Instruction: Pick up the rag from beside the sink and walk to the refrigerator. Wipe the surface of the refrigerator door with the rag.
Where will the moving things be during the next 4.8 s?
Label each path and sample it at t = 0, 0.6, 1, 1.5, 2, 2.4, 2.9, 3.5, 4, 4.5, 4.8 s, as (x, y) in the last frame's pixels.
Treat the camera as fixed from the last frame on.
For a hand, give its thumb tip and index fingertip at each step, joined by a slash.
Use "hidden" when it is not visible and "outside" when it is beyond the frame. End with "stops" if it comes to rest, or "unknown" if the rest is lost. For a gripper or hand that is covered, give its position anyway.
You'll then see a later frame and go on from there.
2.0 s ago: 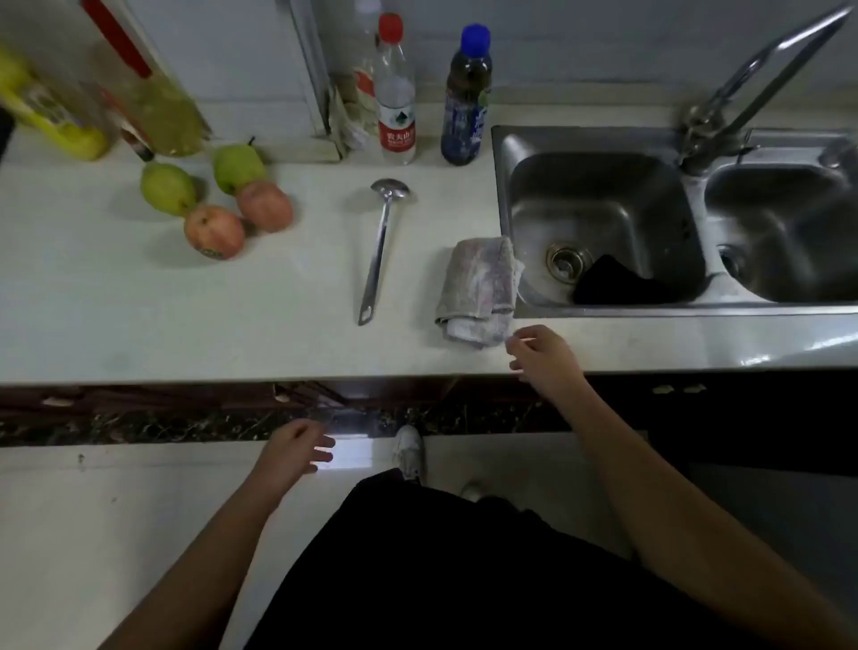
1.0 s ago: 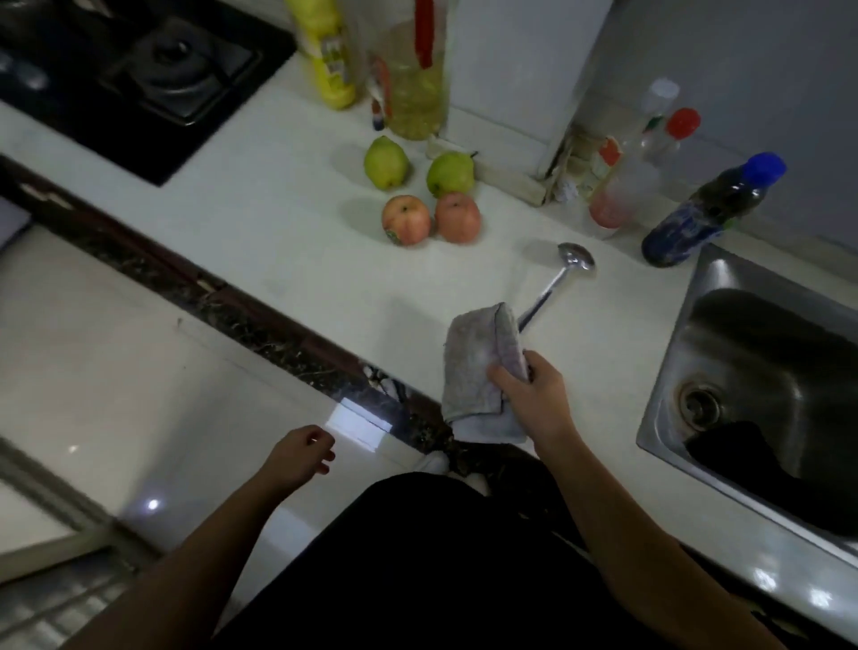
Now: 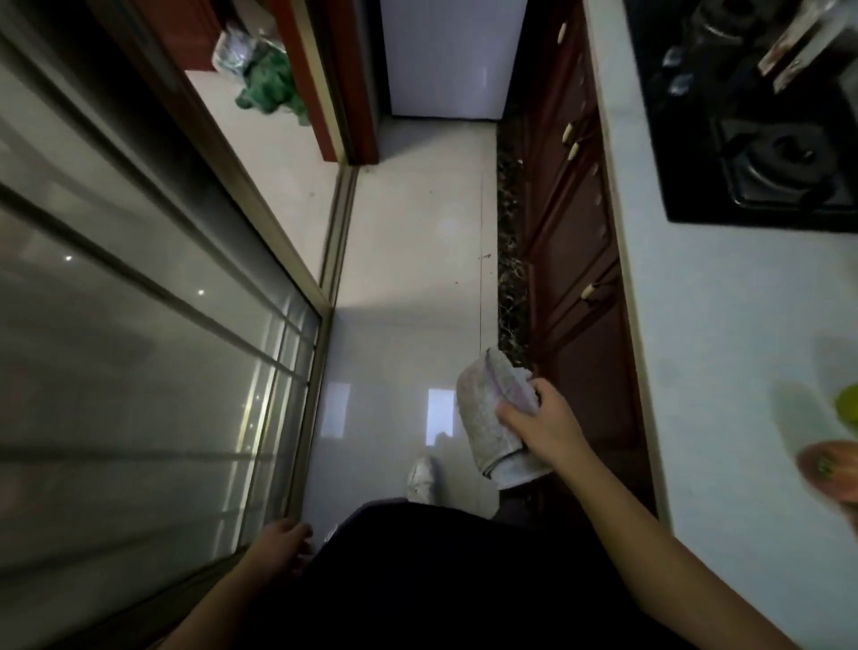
grey cleaning rag: (497, 418) (500, 200) (453, 52) outside outside outside outside outside outside outside outside
left hand: (302, 538)/(307, 552) (327, 278)/(333, 288) (315, 224)/(321, 224) (349, 18)/(354, 30) (339, 9)/(343, 16) outside outside outside outside outside outside
right hand: (497, 403)/(510, 401) (500, 197)/(509, 198) (454, 57)/(462, 52) outside outside outside outside outside outside outside outside

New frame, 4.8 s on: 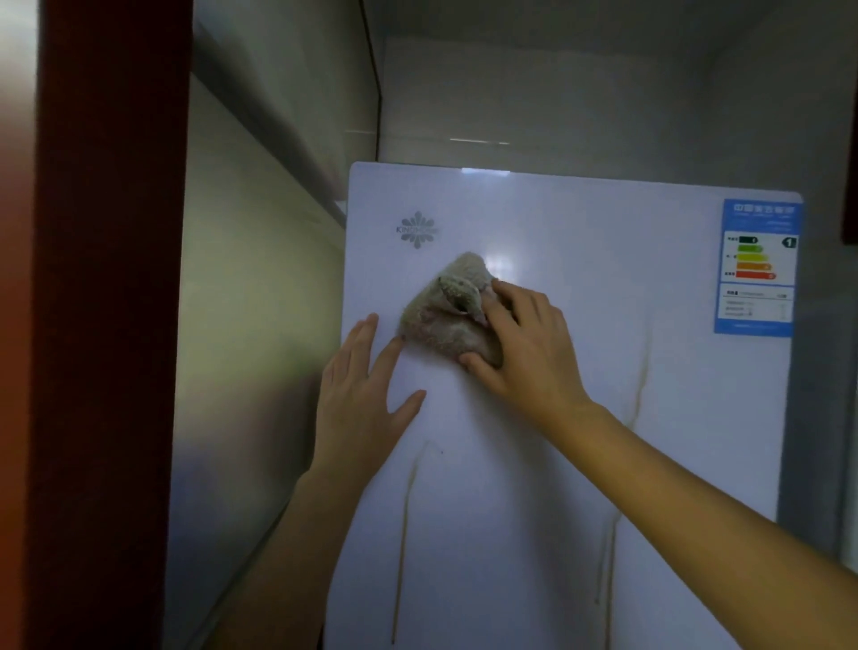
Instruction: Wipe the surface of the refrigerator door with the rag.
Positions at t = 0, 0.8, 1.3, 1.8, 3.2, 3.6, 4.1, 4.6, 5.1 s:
grey cleaning rag: (456, 310) (505, 295) (515, 308) (613, 315) (603, 428) (639, 387) (642, 396) (612, 421) (609, 382)
left hand: (415, 387)/(391, 339) (419, 390)/(392, 336) (420, 391)/(390, 336) (516, 372)/(494, 325) (546, 380)/(534, 326) stops
right hand: (465, 354)/(483, 301) (505, 327)/(536, 301) (515, 343)/(543, 313) (615, 342)/(644, 307) (612, 458)/(633, 416) (639, 417)/(667, 379) (642, 427)/(675, 396) (625, 448)/(646, 406) (617, 415)/(643, 378)

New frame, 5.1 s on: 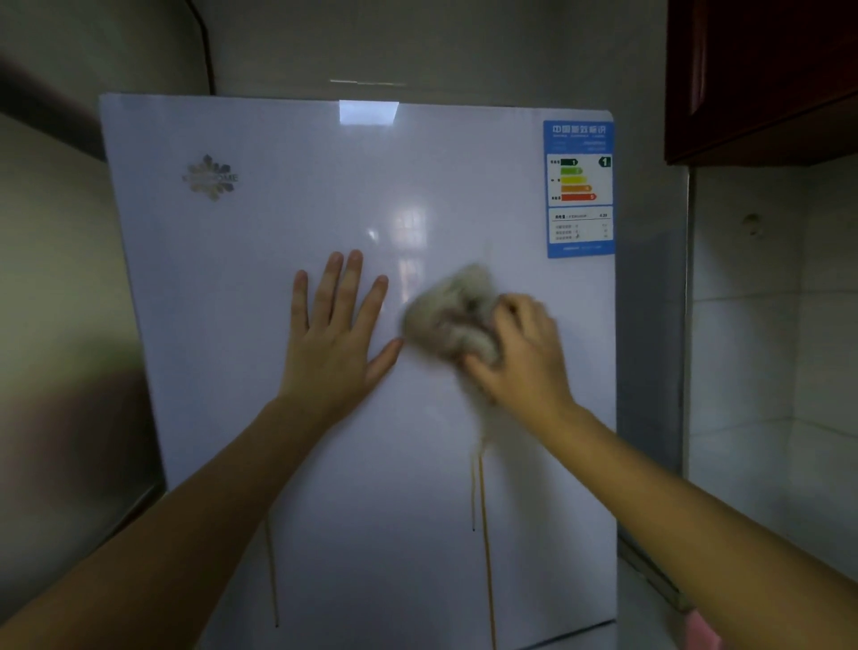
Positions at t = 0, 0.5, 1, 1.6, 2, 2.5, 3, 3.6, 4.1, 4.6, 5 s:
grey cleaning rag: (457, 322) (409, 201) (108, 217) (447, 168) (286, 304) (445, 334) (437, 211) (255, 224) (216, 316) (260, 427) (261, 439)
left hand: (392, 332)/(372, 273) (263, 302)/(222, 251) (246, 336)/(185, 292) (251, 344)/(190, 285) (247, 350)/(192, 286) (251, 351)/(192, 287) (248, 352)/(191, 289) (233, 429)/(190, 384) (228, 472)/(191, 420) (241, 531)/(203, 478) (260, 599)/(219, 546)
right hand: (466, 353)/(487, 312) (413, 227)/(443, 205) (152, 248)/(160, 198) (437, 198)/(468, 187) (315, 333)/(320, 281) (454, 364)/(475, 323) (442, 238)/(466, 205) (291, 263)/(294, 209) (255, 342)/(251, 290) (296, 446)/(283, 396) (297, 450)/(283, 406)

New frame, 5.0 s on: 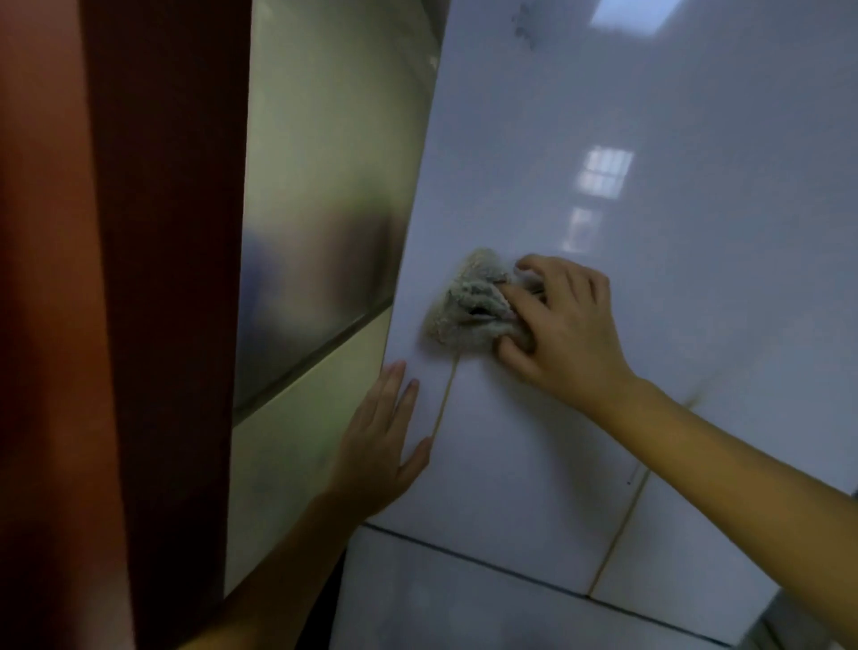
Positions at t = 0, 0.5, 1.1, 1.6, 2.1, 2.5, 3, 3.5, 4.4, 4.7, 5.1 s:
grey cleaning rag: (480, 306) (441, 359) (459, 353) (442, 337) (492, 306) (550, 322) (716, 379) (731, 400) (726, 446) (638, 469) (637, 457)
left hand: (427, 434)/(409, 379) (422, 438)/(407, 385) (424, 442)/(408, 382) (426, 446)/(409, 384) (427, 445)/(410, 381) (459, 422)/(448, 364) (593, 399)/(617, 350) (589, 396)/(628, 346) (588, 400)/(616, 347) (544, 439)/(574, 385) (537, 437)/(577, 385)
right hand: (508, 328)/(510, 283) (459, 376)/(466, 340) (481, 371)/(494, 335) (463, 351)/(476, 318) (504, 330)/(530, 304) (564, 349)/(589, 326) (708, 397)/(737, 411) (704, 413)/(744, 421) (691, 447)/(727, 469) (620, 479)/(652, 481) (617, 471)/(653, 473)

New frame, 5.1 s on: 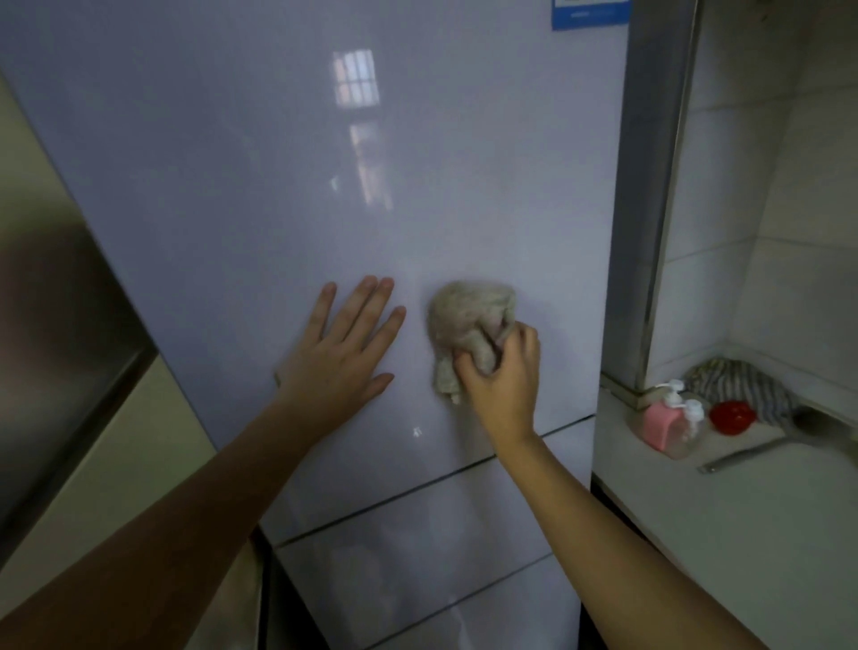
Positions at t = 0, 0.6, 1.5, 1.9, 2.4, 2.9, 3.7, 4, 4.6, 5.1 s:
grey cleaning rag: (469, 331) (479, 371) (496, 361) (536, 401) (511, 417) (511, 441) (526, 407) (534, 360) (533, 319) (515, 415)
left hand: (386, 366)/(392, 301) (387, 365)/(391, 301) (422, 369)/(425, 330) (415, 377)/(422, 337) stops
right hand: (461, 352)/(486, 337) (468, 385)/(492, 372) (479, 374)/(507, 367) (518, 403)/(536, 412) (494, 421)/(514, 428) (492, 439)/(515, 441) (510, 415)/(533, 417) (525, 368)/(546, 367) (524, 330)/(553, 301) (503, 416)/(541, 398)

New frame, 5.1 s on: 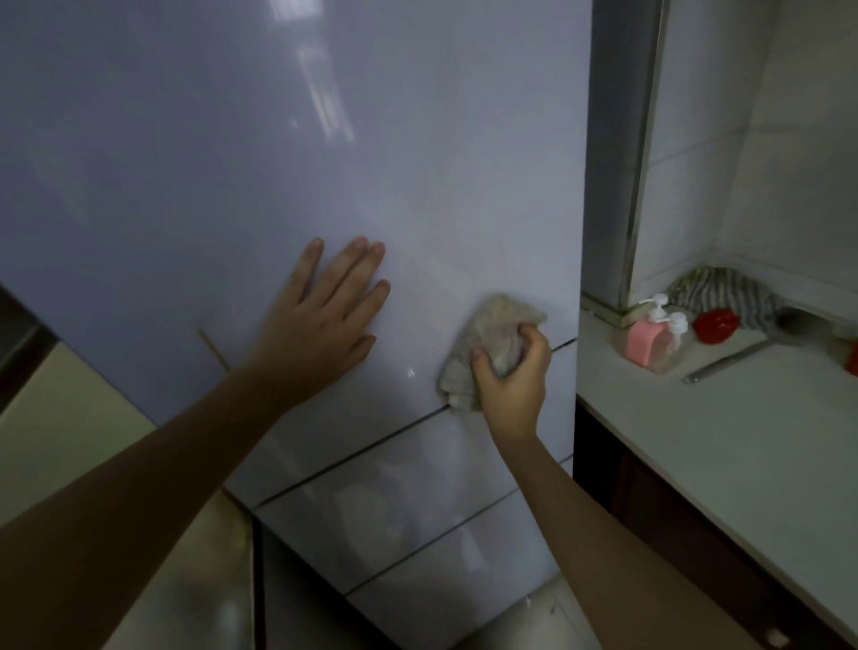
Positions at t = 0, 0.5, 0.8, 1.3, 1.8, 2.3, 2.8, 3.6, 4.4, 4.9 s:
grey cleaning rag: (491, 348) (515, 369) (483, 369) (489, 176) (377, 123) (222, 289) (241, 368) (268, 429) (270, 407) (281, 422)
left hand: (368, 325)/(373, 274) (369, 324)/(373, 276) (368, 326)/(372, 276) (362, 321)/(369, 272) (249, 270)/(184, 223) (251, 420)/(177, 401) (283, 473)/(215, 451) (253, 475)/(197, 447) (182, 425)/(119, 399) (202, 400)/(140, 362)
right hand: (477, 351)/(517, 327) (506, 363)/(539, 354) (473, 368)/(511, 349) (475, 192)/(513, 140) (381, 159)/(377, 57) (256, 302)/(192, 245) (261, 366)/(210, 332) (290, 426)/(250, 408) (294, 406)/(253, 383) (309, 413)/(265, 401)

